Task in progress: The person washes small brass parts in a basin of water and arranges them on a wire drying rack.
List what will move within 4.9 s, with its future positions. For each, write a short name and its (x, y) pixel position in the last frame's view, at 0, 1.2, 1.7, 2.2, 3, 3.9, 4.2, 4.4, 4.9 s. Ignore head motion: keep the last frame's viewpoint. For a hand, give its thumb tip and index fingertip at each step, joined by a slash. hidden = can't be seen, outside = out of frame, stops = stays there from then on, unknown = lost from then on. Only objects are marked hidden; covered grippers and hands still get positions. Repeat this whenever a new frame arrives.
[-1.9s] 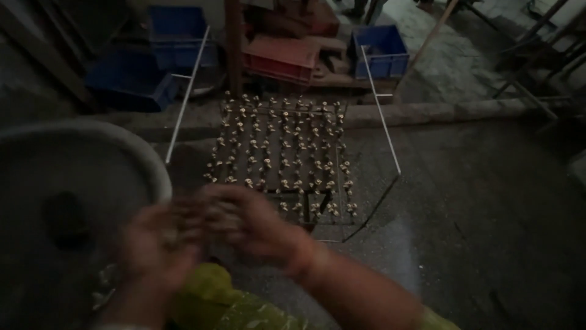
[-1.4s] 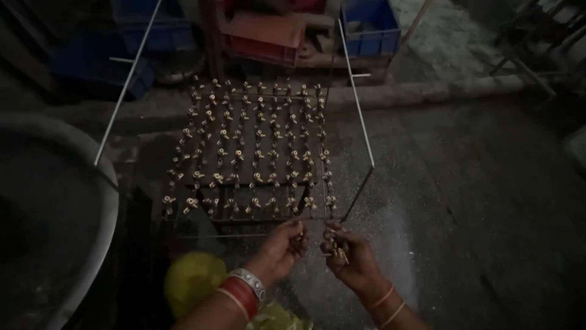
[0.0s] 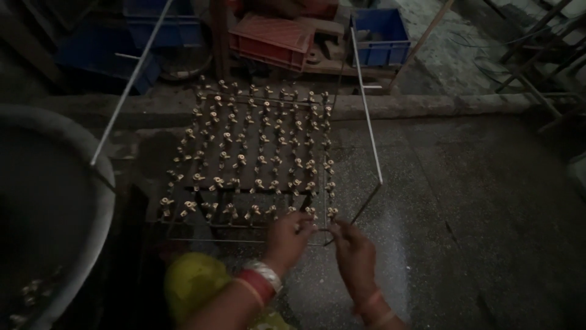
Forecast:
handful of small brass parts: (300, 226) hidden (263, 226) (221, 240) hidden (190, 231) (182, 222) hidden hidden
handful of small brass parts: (335, 233) hidden (313, 255) (277, 244) hidden (238, 218) hidden hidden hidden
left hand: (311, 229)/(311, 221) (275, 222)/(278, 220) (269, 223)/(268, 221) (217, 224)/(223, 221) (237, 219)/(239, 215) (189, 228)/(190, 216) (185, 217)/(185, 216) (194, 217)/(198, 214) (196, 218)/(198, 221)
right hand: (335, 230)/(337, 223) (295, 230)/(295, 222) (318, 243)/(310, 239) (278, 225)/(266, 228) (257, 222)/(251, 218) (231, 213)/(230, 216) (215, 222)/(211, 210) (222, 221)/(213, 212) (214, 221)/(204, 213)

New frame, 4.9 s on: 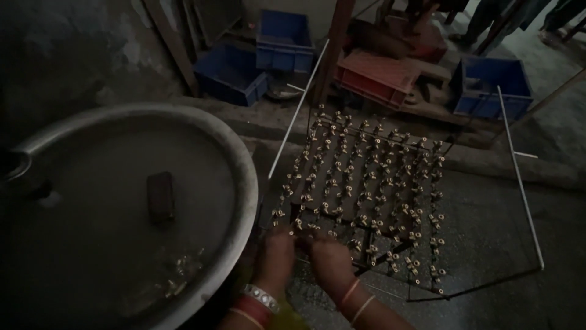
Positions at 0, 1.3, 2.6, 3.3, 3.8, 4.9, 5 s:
handful of small brass parts: hidden (264, 248) (287, 263) hidden hidden (326, 243) (322, 222)
handful of small brass parts: hidden (318, 235) (353, 229) (344, 221) hidden (391, 247) (389, 240)
left hand: (290, 238)/(291, 241) (262, 240)/(268, 237) (283, 252)/(285, 246) (310, 207)/(305, 204) (306, 212)/(306, 206) (327, 221)/(331, 220) (339, 218)/(339, 216)
right hand: (312, 248)/(303, 238) (313, 213)/(308, 218) (353, 213)/(345, 206) (341, 217)/(339, 219) (318, 223)/(323, 221) (400, 239)/(391, 229) (389, 237)/(382, 230)

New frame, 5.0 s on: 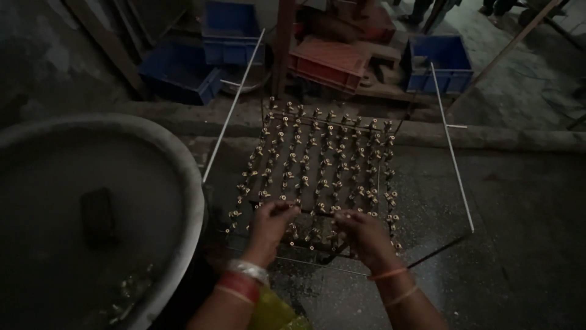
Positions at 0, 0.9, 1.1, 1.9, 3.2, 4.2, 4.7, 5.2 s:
handful of small brass parts: (278, 212) (280, 234) (330, 272) (317, 216) hidden (334, 237) (364, 208) (358, 208)
handful of small brass parts: (344, 220) (358, 235) (352, 257) (383, 230) hidden hidden hidden hidden
left hand: (295, 206)/(294, 203) (283, 223)/(283, 217) (326, 252)/(332, 257) (335, 212)/(332, 214) (333, 220)/(332, 221) (336, 227)/(342, 218) (378, 215)/(374, 209) (369, 220)/(378, 210)
right hand: (343, 217)/(338, 211) (352, 219)/(343, 223) (364, 239)/(350, 237) (388, 228)/(378, 220) (357, 230)/(353, 222) (373, 246)/(360, 246) (419, 249)/(419, 252) (393, 230)/(393, 225)

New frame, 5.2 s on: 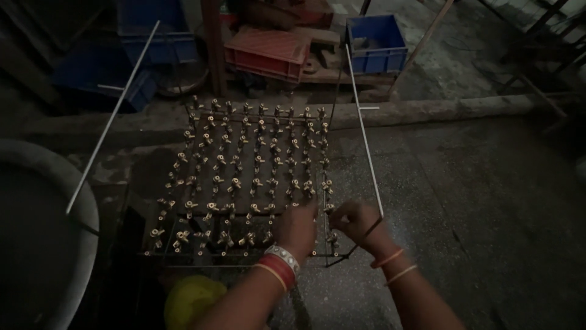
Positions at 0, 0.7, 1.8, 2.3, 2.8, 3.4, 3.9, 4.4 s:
left hand: (308, 217)/(316, 205) (291, 199)/(292, 188) (312, 193)/(312, 197) (205, 242)/(210, 241) outside outside outside/(10, 316) outside
right hand: (334, 223)/(334, 218) (346, 203)/(344, 197) (368, 238)/(370, 235) (275, 286)/(272, 283) outside (20, 322)/(19, 312) outside outside

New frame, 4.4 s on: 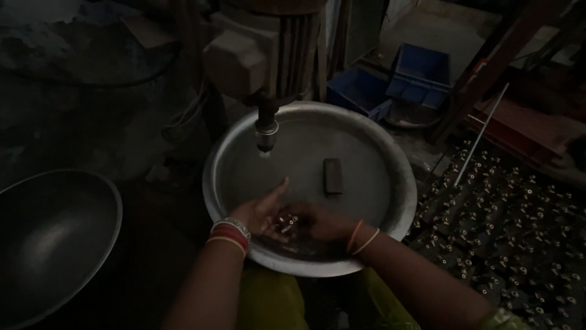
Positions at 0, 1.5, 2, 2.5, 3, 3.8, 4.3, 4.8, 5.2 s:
bunch of wet brass parts: (288, 225) hidden hidden (287, 230) (280, 226) (268, 207) (272, 210) (281, 209) (259, 202)
left hand: (284, 177)/(293, 216) (296, 240)/(292, 215) (288, 234)/(286, 223) (276, 225)/(275, 223) (271, 194)/(268, 201) (254, 196)/(270, 187) (259, 199)/(270, 191) (264, 179)/(278, 197) (237, 189)/(251, 186)
right hand: (295, 237)/(279, 219) (319, 214)/(313, 204) (296, 227)/(291, 220) (280, 225)/(278, 223) (279, 194)/(270, 206) (267, 215)/(263, 201) (298, 199)/(292, 182) (289, 200)/(278, 198) (300, 198)/(289, 198)

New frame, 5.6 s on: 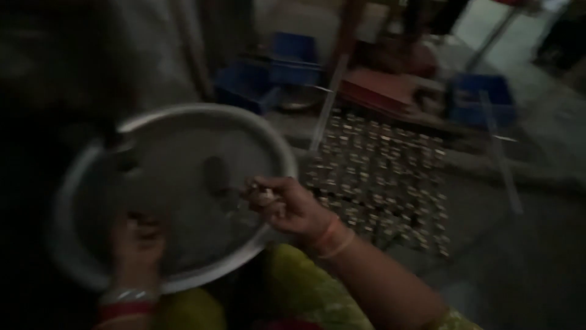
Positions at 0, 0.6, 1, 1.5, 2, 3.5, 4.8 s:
bunch of wet brass parts: (145, 229) (356, 244) (376, 231) (377, 196) hidden (252, 215) (128, 311)
small handful of wet brass parts: (263, 196) (454, 298) (466, 228) (402, 206) hidden (439, 308) (408, 261)
left hand: (126, 215)/(135, 212) (360, 227)/(360, 231) (383, 214)/(387, 214) (389, 200)/(385, 198) (385, 203)/(382, 202) (258, 184)/(268, 202) (152, 263)/(219, 246)
right hand: (263, 178)/(262, 185) (455, 289)/(454, 297) (459, 224)/(456, 228) (401, 213)/(402, 210) (397, 213)/(399, 212) (440, 293)/(439, 298) (406, 244)/(395, 241)

